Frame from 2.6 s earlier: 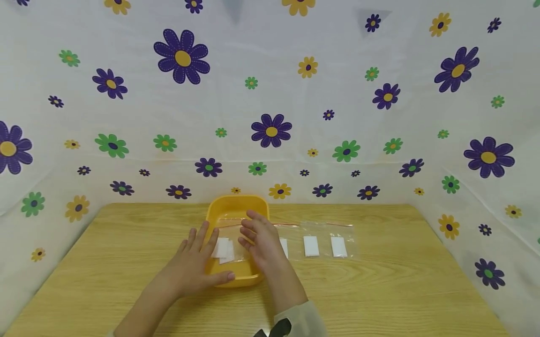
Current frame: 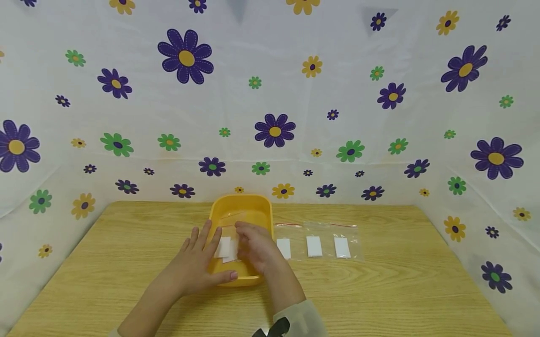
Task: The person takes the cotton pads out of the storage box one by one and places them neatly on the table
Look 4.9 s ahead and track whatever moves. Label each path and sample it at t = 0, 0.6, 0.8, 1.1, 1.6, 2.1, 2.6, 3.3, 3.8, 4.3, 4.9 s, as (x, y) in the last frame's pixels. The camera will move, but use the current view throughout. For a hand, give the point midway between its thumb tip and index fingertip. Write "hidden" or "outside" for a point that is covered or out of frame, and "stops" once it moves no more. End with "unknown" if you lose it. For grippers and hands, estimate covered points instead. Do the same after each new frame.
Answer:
cotton pad in clear zip bag: (228, 242) (230, 235) (233, 237) (237, 238) (243, 234) (248, 235) (266, 241) (283, 234) (296, 230) (317, 224) (334, 220)
right hand: (230, 221) (230, 217) (234, 215) (236, 214) (244, 210) (248, 213) (266, 218) (283, 212) (296, 210) (316, 204) (333, 201)

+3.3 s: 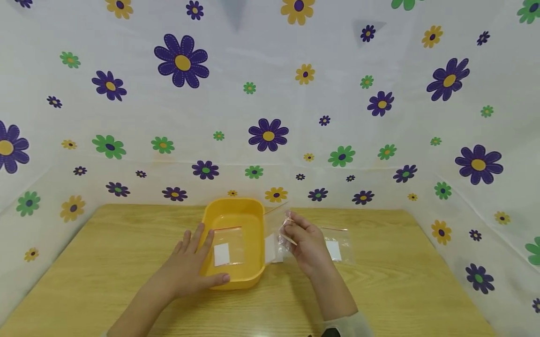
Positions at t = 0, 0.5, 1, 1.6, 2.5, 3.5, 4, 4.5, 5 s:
cotton pad in clear zip bag: (276, 237) (289, 233) (309, 227) (326, 222) (337, 223) (342, 226) (346, 227) (351, 229) (357, 231)
right hand: (276, 215) (289, 212) (308, 207) (325, 204) (336, 206) (343, 210) (346, 210) (350, 210) (355, 212)

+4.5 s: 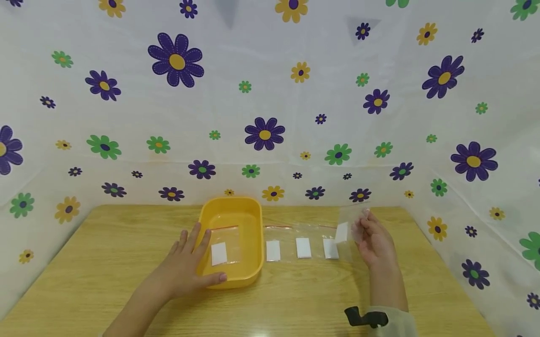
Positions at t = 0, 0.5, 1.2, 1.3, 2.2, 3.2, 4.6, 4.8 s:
cotton pad in clear zip bag: (348, 227) (353, 229) (358, 232) (359, 234) (363, 243) (364, 247) stops
right hand: (347, 208) (352, 210) (355, 215) (354, 215) (357, 222) (362, 230) (365, 225) (363, 222)

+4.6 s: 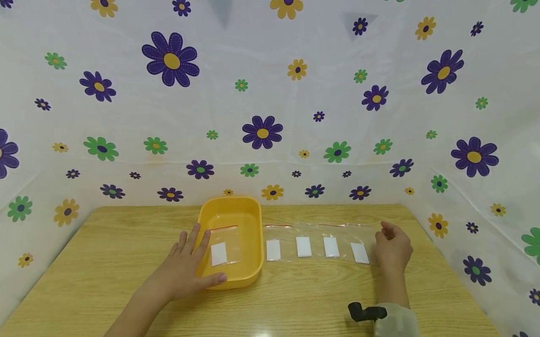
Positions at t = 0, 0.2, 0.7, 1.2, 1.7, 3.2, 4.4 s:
right hand: (366, 223) (363, 220) (348, 209) (329, 202) (310, 200) (272, 216) (255, 224)

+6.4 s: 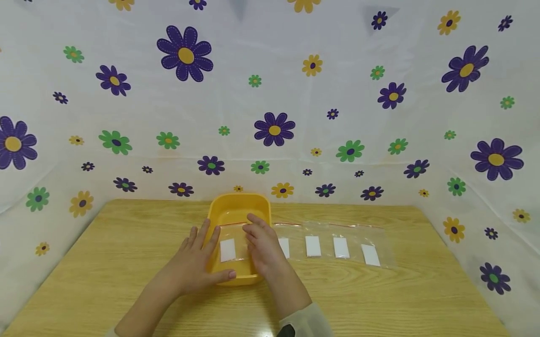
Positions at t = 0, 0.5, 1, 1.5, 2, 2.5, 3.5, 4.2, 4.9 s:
cotton pad in clear zip bag: (234, 243) (234, 243) (229, 244) (225, 243) (223, 240) (225, 243) (227, 238) (244, 228) (262, 219)
right hand: (239, 217) (239, 217) (240, 217) (235, 219) (230, 220) (223, 226) (226, 223) (245, 210) (264, 202)

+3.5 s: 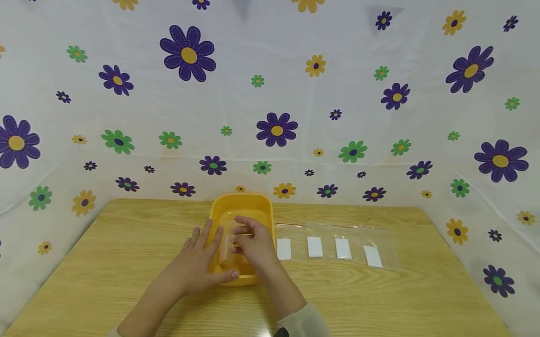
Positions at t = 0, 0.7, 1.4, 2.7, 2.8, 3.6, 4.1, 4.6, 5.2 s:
cotton pad in clear zip bag: (229, 239) (246, 229) (264, 220) (280, 220) (283, 220) (289, 219) (305, 227) (324, 224) (347, 221)
right hand: (227, 223) (247, 210) (266, 203) (282, 204) (284, 204) (290, 203) (302, 211) (321, 211) (342, 206)

